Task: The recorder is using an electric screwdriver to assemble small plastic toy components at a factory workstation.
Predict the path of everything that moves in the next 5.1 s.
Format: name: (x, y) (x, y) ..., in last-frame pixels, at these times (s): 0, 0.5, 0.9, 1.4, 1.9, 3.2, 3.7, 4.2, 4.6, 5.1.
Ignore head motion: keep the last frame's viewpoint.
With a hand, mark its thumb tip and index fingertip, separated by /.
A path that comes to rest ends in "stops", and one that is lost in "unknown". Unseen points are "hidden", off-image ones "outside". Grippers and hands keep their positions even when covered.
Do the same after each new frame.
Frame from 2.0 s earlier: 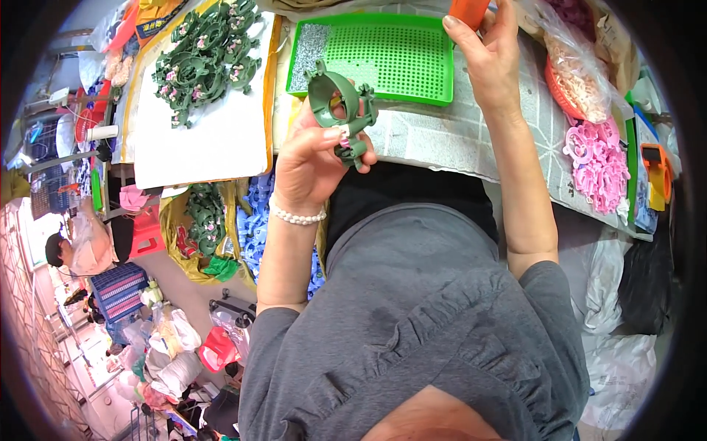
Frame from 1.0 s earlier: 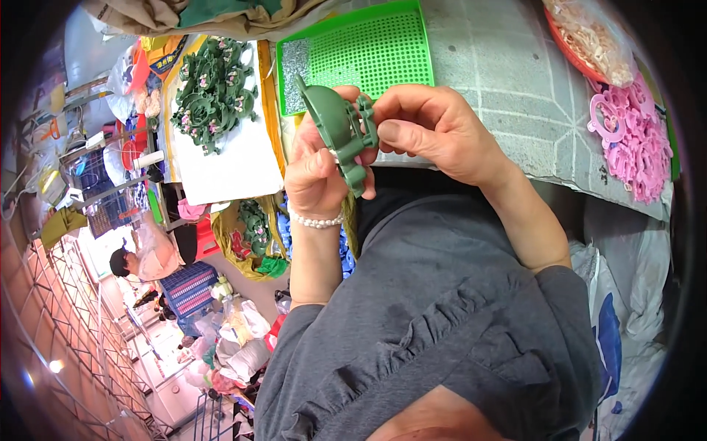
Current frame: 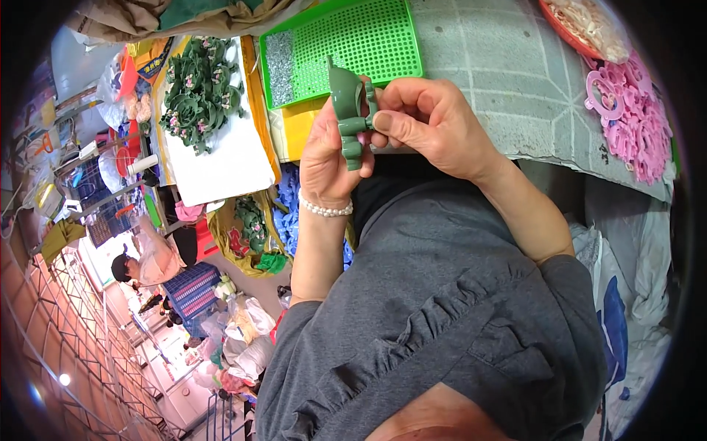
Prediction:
orange electric screwdriver: outside outside outside outside outside outside (265, 151) (277, 160) (288, 185) (315, 133)
dark green plastic toy shell: (351, 114) (356, 112) (356, 108) (341, 110) (333, 119) (344, 112) (355, 110) (358, 109) (367, 110) (364, 111)
left hand: (319, 122)/(360, 81) (331, 118)/(359, 78) (361, 123)/(352, 78) (352, 114)/(341, 105) (346, 126)/(335, 107) (367, 125)/(345, 101) (377, 121)/(354, 97) (385, 124)/(359, 106) (388, 114)/(368, 98) (385, 126)/(367, 99)
right hand: (376, 118)/(378, 125) (380, 115)/(378, 122) (392, 105)/(388, 114) (448, 45)/(455, 23) unknown

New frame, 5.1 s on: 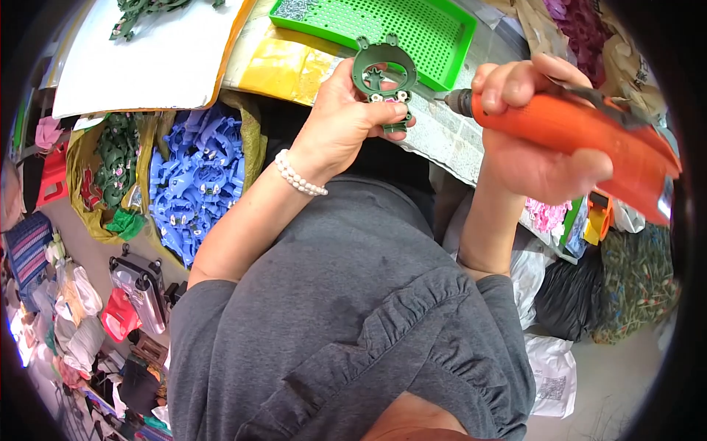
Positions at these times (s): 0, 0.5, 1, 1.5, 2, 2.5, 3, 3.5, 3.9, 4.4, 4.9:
orange electric screwdriver: (574, 135) (552, 111) (542, 102) (535, 101) (538, 105) (536, 102) (521, 102) (501, 95) (510, 106) (514, 71) (515, 62)
dark green plastic toy shell: (384, 82) (373, 83) (369, 83) (367, 88) (376, 78) (372, 65) (286, 44) hidden hidden hidden hidden
left hand: (404, 107)/(390, 74) (381, 83)/(387, 68) (356, 80)/(393, 67) (347, 90)/(389, 61) (367, 74)/(390, 62) (366, 69)/(374, 45) (313, 71)/(275, 27) (96, 146)/(62, 180) (119, 87)/(93, 90) unknown
right hand: (614, 206)/(549, 56) (573, 136)/(509, 53) (553, 120)/(488, 56) (535, 113)/(479, 57) (523, 116)/(472, 60) (524, 109)/(477, 61) (529, 103)/(487, 57) (501, 96)/(459, 57) (504, 105)/(473, 69) (498, 67)/(472, 42) (496, 61)/(473, 33)

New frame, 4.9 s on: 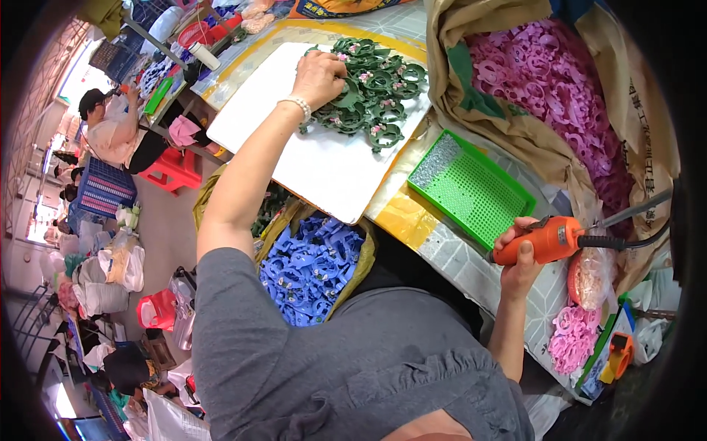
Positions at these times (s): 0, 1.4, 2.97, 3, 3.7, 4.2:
orange electric screwdriver: (540, 243) (533, 189) (529, 209) (529, 209) (541, 217) (534, 256)
dark green plastic toy shell: hidden (417, 228) (433, 227) (432, 228) (437, 225) (443, 223)
left hand: (340, 79)/(342, 75) (421, 225)/(427, 225) (441, 246)/(440, 222) (441, 246)/(440, 222) (441, 246)/(439, 221) (448, 243)/(445, 223)
right hand: (527, 244)/(523, 219) (517, 174)/(509, 172) (511, 202)/(499, 192) (511, 202)/(499, 192) (535, 216)/(513, 191) (565, 293)/(520, 218)

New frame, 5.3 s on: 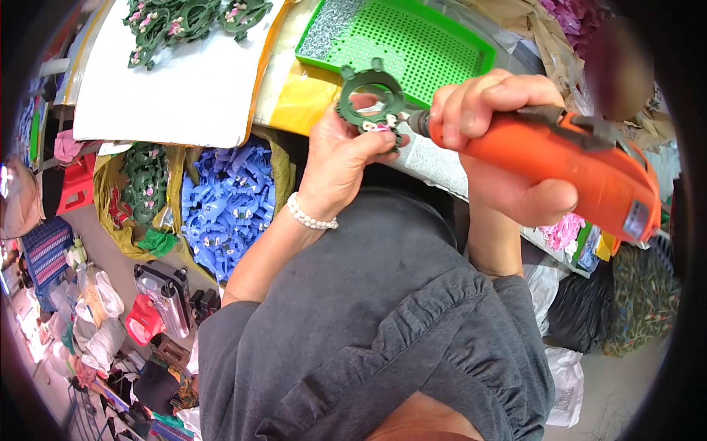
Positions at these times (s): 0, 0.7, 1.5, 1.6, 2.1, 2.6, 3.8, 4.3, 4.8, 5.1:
orange electric screwdriver: (552, 160) (499, 67) (569, 120) (584, 154) (558, 197) (517, 217) (541, 151) stops
dark green plastic toy shell: (373, 104) (353, 102) (368, 101) (379, 101) (391, 103) (379, 102) hidden hidden hidden hidden
left hand: (391, 134)/(378, 100) (372, 124)/(355, 95) (379, 129)/(367, 94) (392, 128)/(375, 96) (405, 135)/(384, 99) (393, 130)/(375, 105) (149, 83)/(134, 85) (165, 17)/outside (162, 5)/outside outside/(153, 1)
right hand: (582, 228)/(497, 88) (480, 66)/(444, 38) (606, 165)/(536, 49) (628, 236)/(573, 82) (598, 275)/(539, 126) (555, 297)/(488, 153) (563, 173)/(503, 94) (557, 174)/(509, 101) (550, 164)/(504, 103) (547, 161)/(505, 98)

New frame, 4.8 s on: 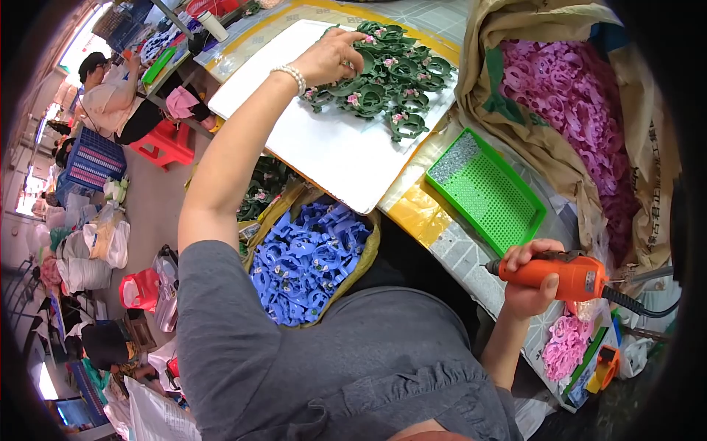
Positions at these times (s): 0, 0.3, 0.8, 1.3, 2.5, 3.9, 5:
orange electric screwdriver: (552, 275) (555, 273) (568, 220) (552, 201) (546, 197) (551, 280) (544, 209)
dark green plastic toy shell: hidden (364, 65) (402, 202) (448, 227) (450, 226) (460, 224) (449, 224)
left hand: (350, 71)/(356, 69) (355, 63)/(354, 67) (399, 189)/(410, 194) (455, 238)/(454, 220) (453, 247)/(455, 218) (471, 252)/(460, 217) (458, 247)/(448, 219)
right hand: (556, 280)/(539, 244) (555, 278)/(541, 241) (558, 209)/(546, 192) (543, 190)/(532, 180) (538, 183)/(527, 178) (563, 290)/(534, 232) (536, 201)/(527, 186)

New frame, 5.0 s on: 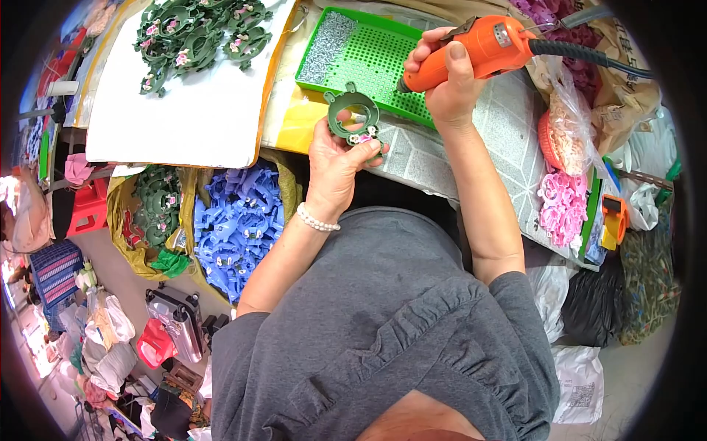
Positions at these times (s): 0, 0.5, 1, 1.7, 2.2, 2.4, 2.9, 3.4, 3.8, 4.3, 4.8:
orange electric screwdriver: (470, 55) (467, 52) (490, 56) (512, 148) (507, 158) (490, 157) (529, 164) (505, 128) (517, 124) (512, 126) (525, 138)
dark green plastic toy shell: (355, 121) (357, 122) (360, 122) (373, 114) (375, 111) (371, 114) (197, 136) hidden hidden hidden hidden
left hand: (378, 143)/(352, 115) (379, 145)/(355, 116) (381, 145)/(357, 118) (392, 138)/(365, 108) (399, 132)/(369, 105) (393, 136)/(368, 109) (222, 143)/(188, 136) (160, 164)/(123, 183) (236, 34)/(243, 15) (262, 8)/(276, 3) outside
right hand: (452, 47)/(433, 36) (449, 42)/(431, 34) (482, 49)/(447, 32) (566, 183)/(460, 90) (549, 201)/(452, 105) (521, 201)/(441, 102) (590, 219)/(517, 95) (532, 155)/(464, 88) (531, 137)/(477, 84) (516, 136)/(474, 91) (526, 143)/(489, 104)

